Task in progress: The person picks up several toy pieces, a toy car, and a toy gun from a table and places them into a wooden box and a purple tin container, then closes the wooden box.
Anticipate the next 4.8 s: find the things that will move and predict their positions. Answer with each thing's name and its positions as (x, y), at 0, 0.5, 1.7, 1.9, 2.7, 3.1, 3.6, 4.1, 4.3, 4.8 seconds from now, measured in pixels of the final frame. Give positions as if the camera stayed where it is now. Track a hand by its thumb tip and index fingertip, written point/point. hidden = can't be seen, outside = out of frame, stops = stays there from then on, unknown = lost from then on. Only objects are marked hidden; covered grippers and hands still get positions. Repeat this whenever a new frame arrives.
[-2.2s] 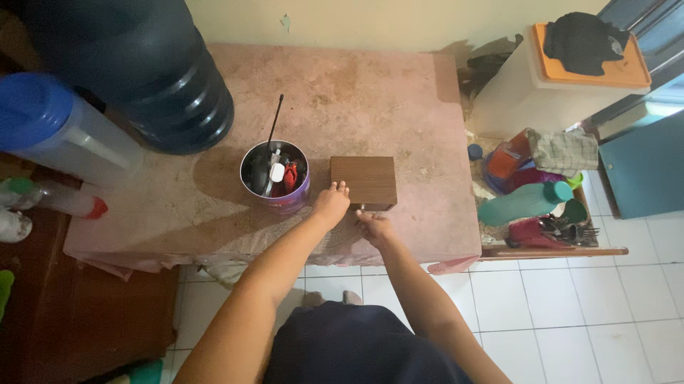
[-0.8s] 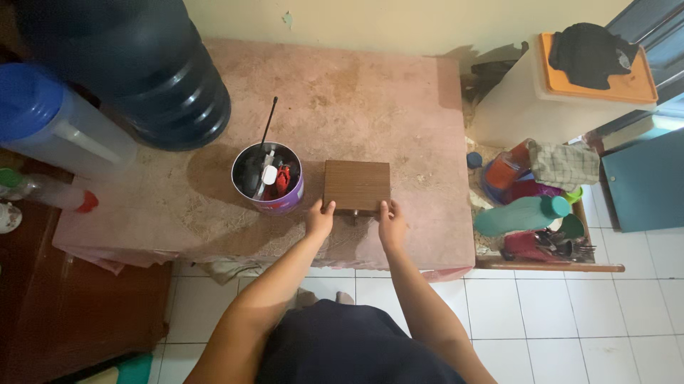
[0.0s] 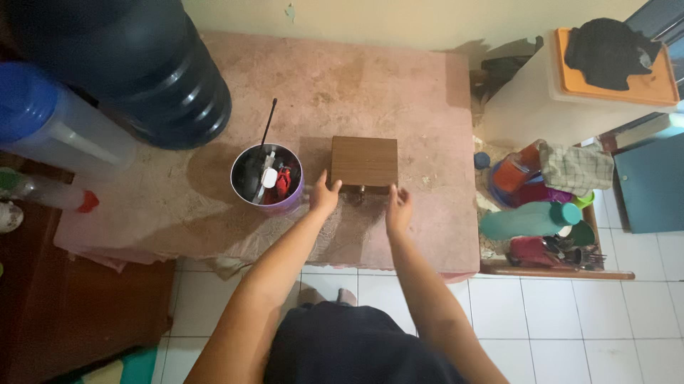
small wooden drawer with metal latch: (362, 190) (365, 191) (362, 205) (362, 211) stops
black toy with white underside: hidden hidden (352, 214) (352, 214) (352, 214) (352, 214) hidden hidden hidden (349, 191)
left hand: (342, 180)/(328, 167) (341, 188)/(354, 170) (351, 174)/(352, 164) (352, 173)/(351, 164) (348, 213)/(360, 201) (347, 210)/(359, 196) (352, 214)/(350, 213) (353, 214)/(352, 214) (351, 214)/(349, 213) (337, 202)/(331, 192)
right hand: (392, 189)/(396, 189) (364, 195)/(363, 196) (360, 233)/(358, 230) (359, 239)/(359, 236) (361, 243)/(361, 238) (359, 245)/(361, 238) (384, 240)/(389, 250) (371, 239)/(372, 241) (375, 237)/(376, 239) (370, 206)/(370, 196)

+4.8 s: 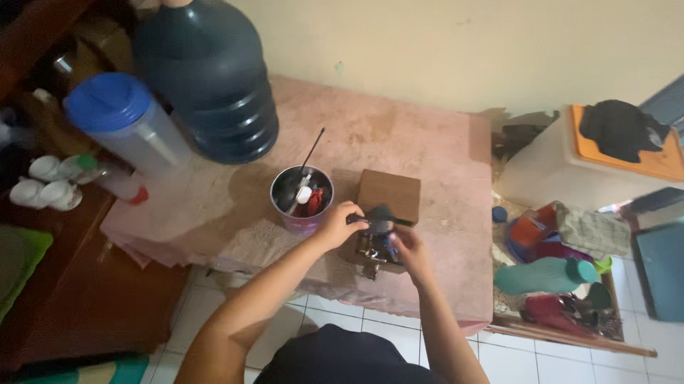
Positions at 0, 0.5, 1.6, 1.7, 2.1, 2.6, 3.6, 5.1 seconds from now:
black toy with white underside: (376, 219) (340, 200) (301, 173) (301, 172) (295, 180) (298, 182) (295, 208) hidden
left hand: (365, 227)/(360, 218) (333, 215)/(321, 192) (300, 191)/(297, 186) (294, 187)/(287, 184) (294, 184)/(295, 176) (295, 194)/(289, 175) (295, 208)/(294, 198) (382, 267)/(383, 237)
right hand: (393, 237)/(393, 229) (340, 208)/(341, 198) (305, 177)/(308, 168) (303, 173)/(306, 167) (305, 170)/(300, 167) (305, 189)/(307, 177) (301, 214)/(302, 207) (388, 249)/(409, 232)

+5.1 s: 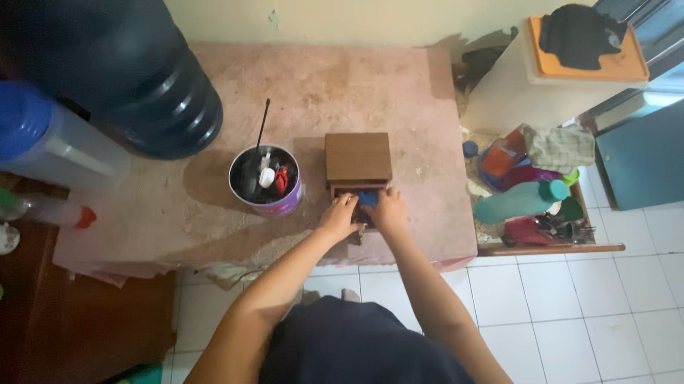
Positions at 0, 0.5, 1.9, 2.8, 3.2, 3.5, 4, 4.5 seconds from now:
blue plastic toy: (368, 198) (363, 201) (282, 159) (269, 154) (269, 155) (268, 158) (267, 159) (272, 154)
left hand: (361, 228)/(356, 198) (357, 228)/(354, 195) (271, 165)/(277, 160) (260, 179)/(245, 161) (259, 181)/(251, 165) (259, 183)/(252, 168) (258, 180)/(244, 162) (298, 173)/(290, 160)
right hand: (364, 208)/(381, 187) (358, 217)/(377, 199) (287, 188)/(291, 145) (272, 166)/(279, 145) (274, 169)/(274, 144) (274, 173)/(271, 147) (268, 172)/(271, 141) (331, 154)/(340, 154)

